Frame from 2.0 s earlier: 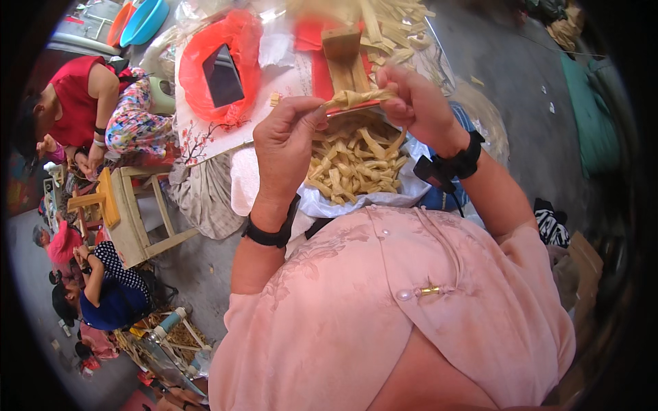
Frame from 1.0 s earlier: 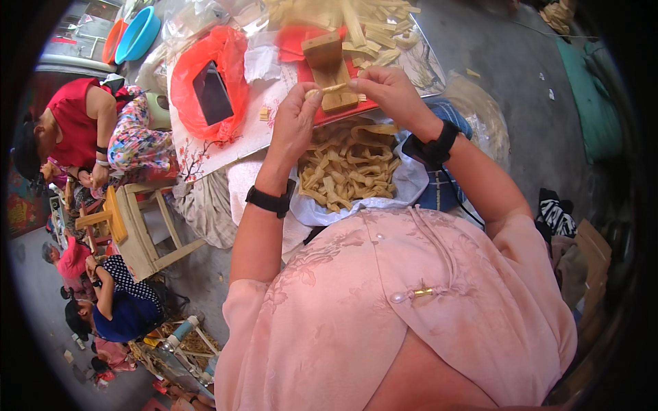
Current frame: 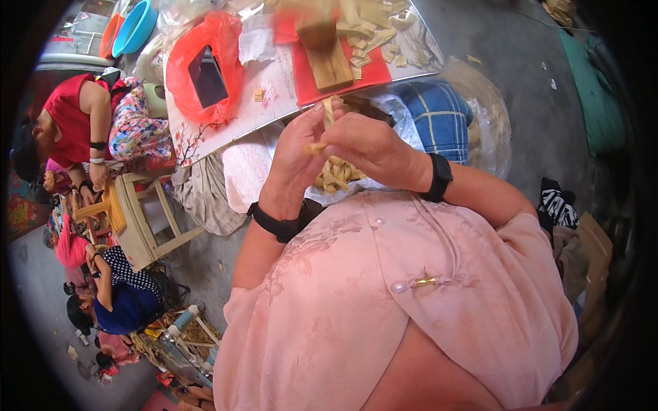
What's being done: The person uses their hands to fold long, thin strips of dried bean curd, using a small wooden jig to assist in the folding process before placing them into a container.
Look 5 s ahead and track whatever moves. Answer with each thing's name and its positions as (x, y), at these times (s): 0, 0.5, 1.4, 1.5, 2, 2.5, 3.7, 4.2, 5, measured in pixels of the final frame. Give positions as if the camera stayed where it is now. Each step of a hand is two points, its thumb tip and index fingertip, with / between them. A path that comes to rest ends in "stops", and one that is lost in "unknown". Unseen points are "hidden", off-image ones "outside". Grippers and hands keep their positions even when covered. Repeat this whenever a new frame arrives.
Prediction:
dried bean curd strip: (326, 121) (327, 103) (330, 95) (336, 99) (338, 99) (328, 68) (312, 135) (333, 125) (324, 107)
left hand: (324, 108)/(346, 105) (322, 108)/(322, 95) (325, 109)/(326, 100) (331, 109)/(330, 99) (331, 112)/(330, 95) (319, 77)/(320, 74) (324, 114)/(337, 114) (329, 130)/(335, 116) (321, 100)/(325, 89)
right hand: (333, 151)/(328, 141) (342, 85)/(342, 103) (345, 96)/(345, 101) (351, 82)/(352, 91) (347, 89)/(352, 97) (349, 69)/(355, 83) (327, 147)/(323, 141) (336, 100)/(330, 115) (343, 112)/(331, 115)

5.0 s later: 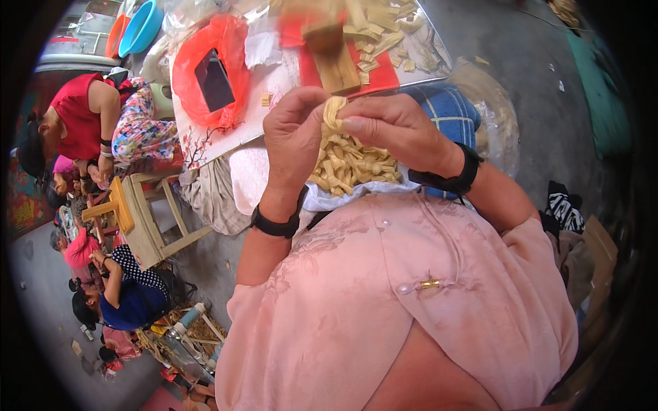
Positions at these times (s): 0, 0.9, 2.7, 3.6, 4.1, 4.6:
dried bean curd strip: (334, 113) (344, 101) hidden hidden hidden hidden
long dried bean curd strip: hidden hidden (453, 154) (365, 136) (353, 122) (339, 124)
left hand: (331, 106)/(335, 94) (339, 112)/(342, 99) (356, 126)/(364, 131) (354, 140)/(384, 151) (340, 134)/(365, 138) (355, 151)/(363, 141)
right hand: (353, 119)/(341, 122) (353, 99)/(358, 110) unknown

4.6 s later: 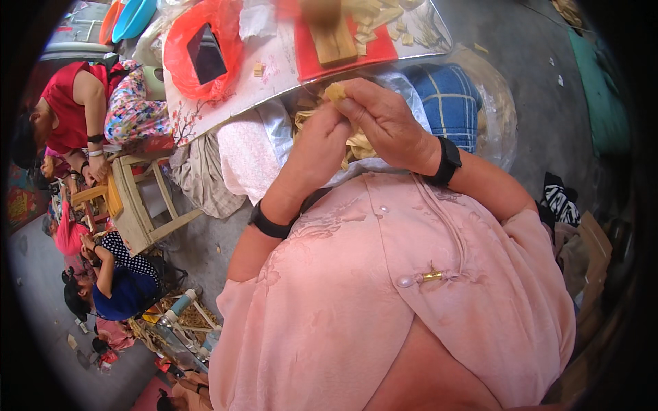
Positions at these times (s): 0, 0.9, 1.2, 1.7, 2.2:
long dried bean curd strip: (335, 95) (334, 93) (346, 74) (351, 74) (337, 84)
left hand: (351, 124)/(359, 114) (329, 89)/(336, 82) (353, 86)/(347, 74) (331, 90)/(320, 74) (318, 90)/(331, 71)
right hand: (344, 105)/(342, 101) (348, 102)/(337, 102) (360, 73)/(362, 77) (376, 46)/(374, 61) (346, 84)/(350, 101)

